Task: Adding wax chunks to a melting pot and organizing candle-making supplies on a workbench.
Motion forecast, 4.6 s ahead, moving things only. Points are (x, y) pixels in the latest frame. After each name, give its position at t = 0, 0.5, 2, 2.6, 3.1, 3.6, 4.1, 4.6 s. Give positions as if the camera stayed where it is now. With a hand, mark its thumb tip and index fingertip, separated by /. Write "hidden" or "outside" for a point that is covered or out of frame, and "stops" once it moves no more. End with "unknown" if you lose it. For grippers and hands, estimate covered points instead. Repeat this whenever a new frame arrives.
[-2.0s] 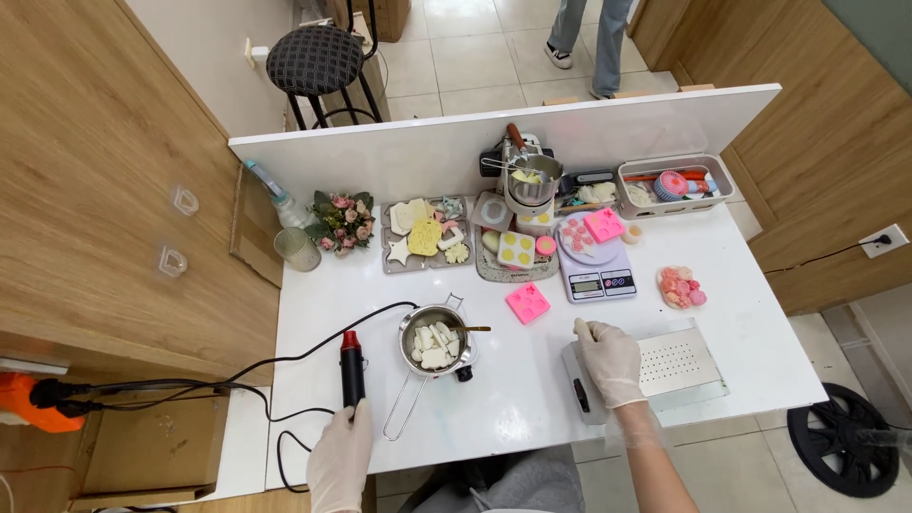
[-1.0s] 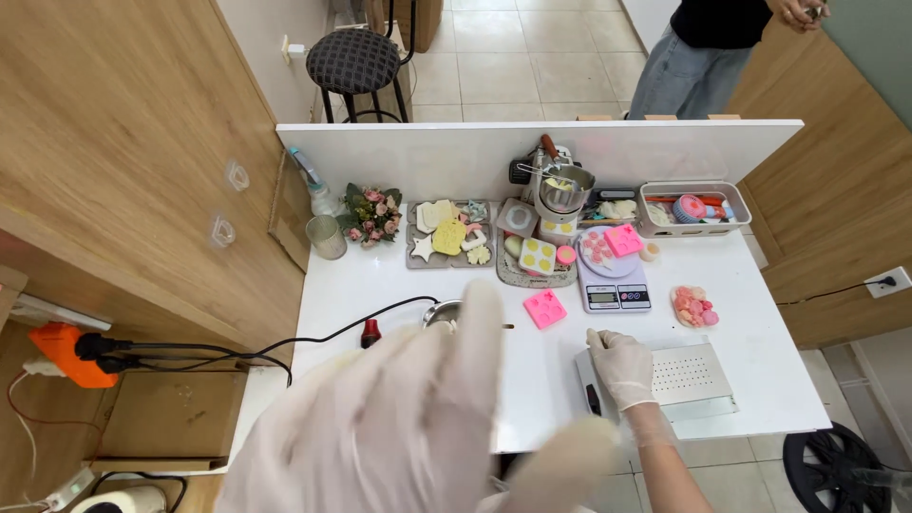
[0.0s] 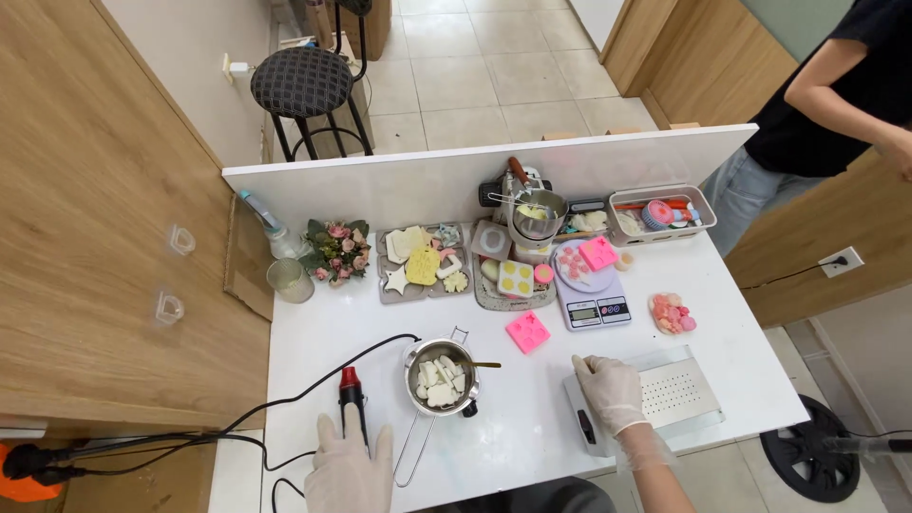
gold metal spoon: (484, 365) (484, 365) (484, 365) (484, 365) (484, 365) (473, 355) (467, 362) (456, 349)
left hand: (385, 433)/(344, 415) (434, 392)/(405, 355) (612, 432)/(582, 404) outside (454, 473)/(389, 462) (441, 441)/(423, 406) (433, 451)/(415, 418) (434, 453)/(413, 421)
right hand: (574, 360)/(583, 369) (570, 359)/(576, 369) (570, 363)/(566, 372) (575, 398)/(579, 399) (553, 385)/(552, 367) (485, 347)/(486, 349) (469, 341)/(471, 344) (466, 342)/(462, 342)

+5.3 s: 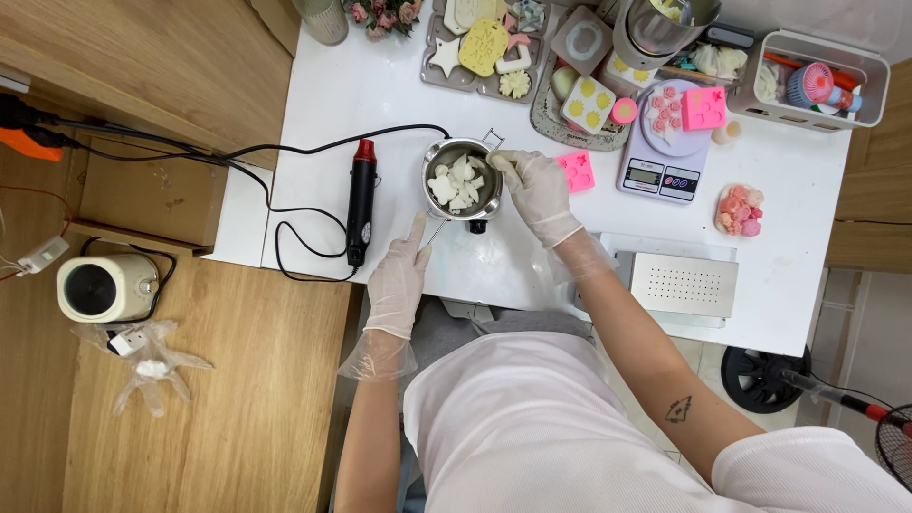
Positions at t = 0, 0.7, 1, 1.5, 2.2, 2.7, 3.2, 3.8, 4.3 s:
gold metal spoon: (482, 164) (474, 162) (484, 193) (481, 178) (480, 167) (482, 176) (478, 175) (468, 203) (478, 196)
right hand: (496, 164)/(495, 157) (492, 158)/(490, 157) (505, 156)/(497, 167) (497, 157)/(490, 166) (495, 155)/(487, 160) (495, 157)/(492, 165) (487, 157)/(489, 163) (475, 196)/(476, 200) (492, 200)/(493, 197)

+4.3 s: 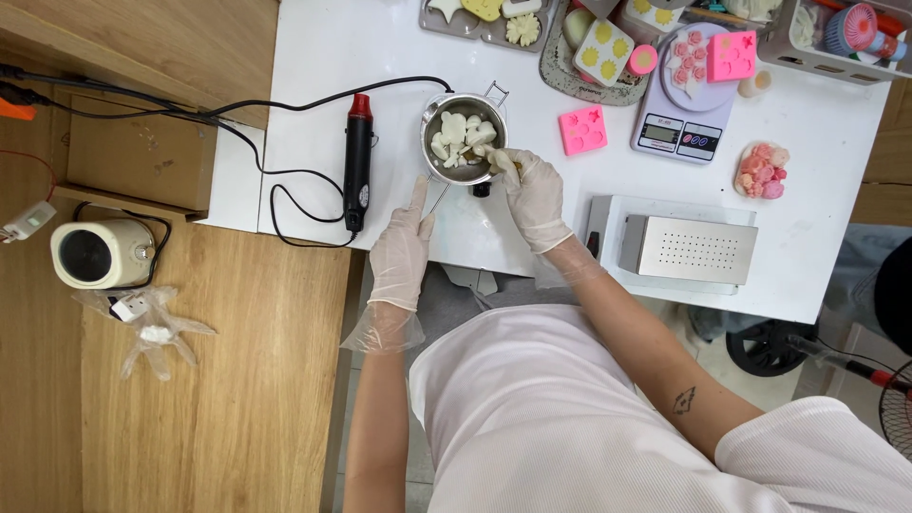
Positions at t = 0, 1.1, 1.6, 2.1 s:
gold metal spoon: (482, 155) (485, 132) (482, 128) (490, 131)
right hand: (498, 159)/(498, 156) (512, 119)/(503, 127) (496, 125)/(494, 129) (498, 130)/(494, 133)

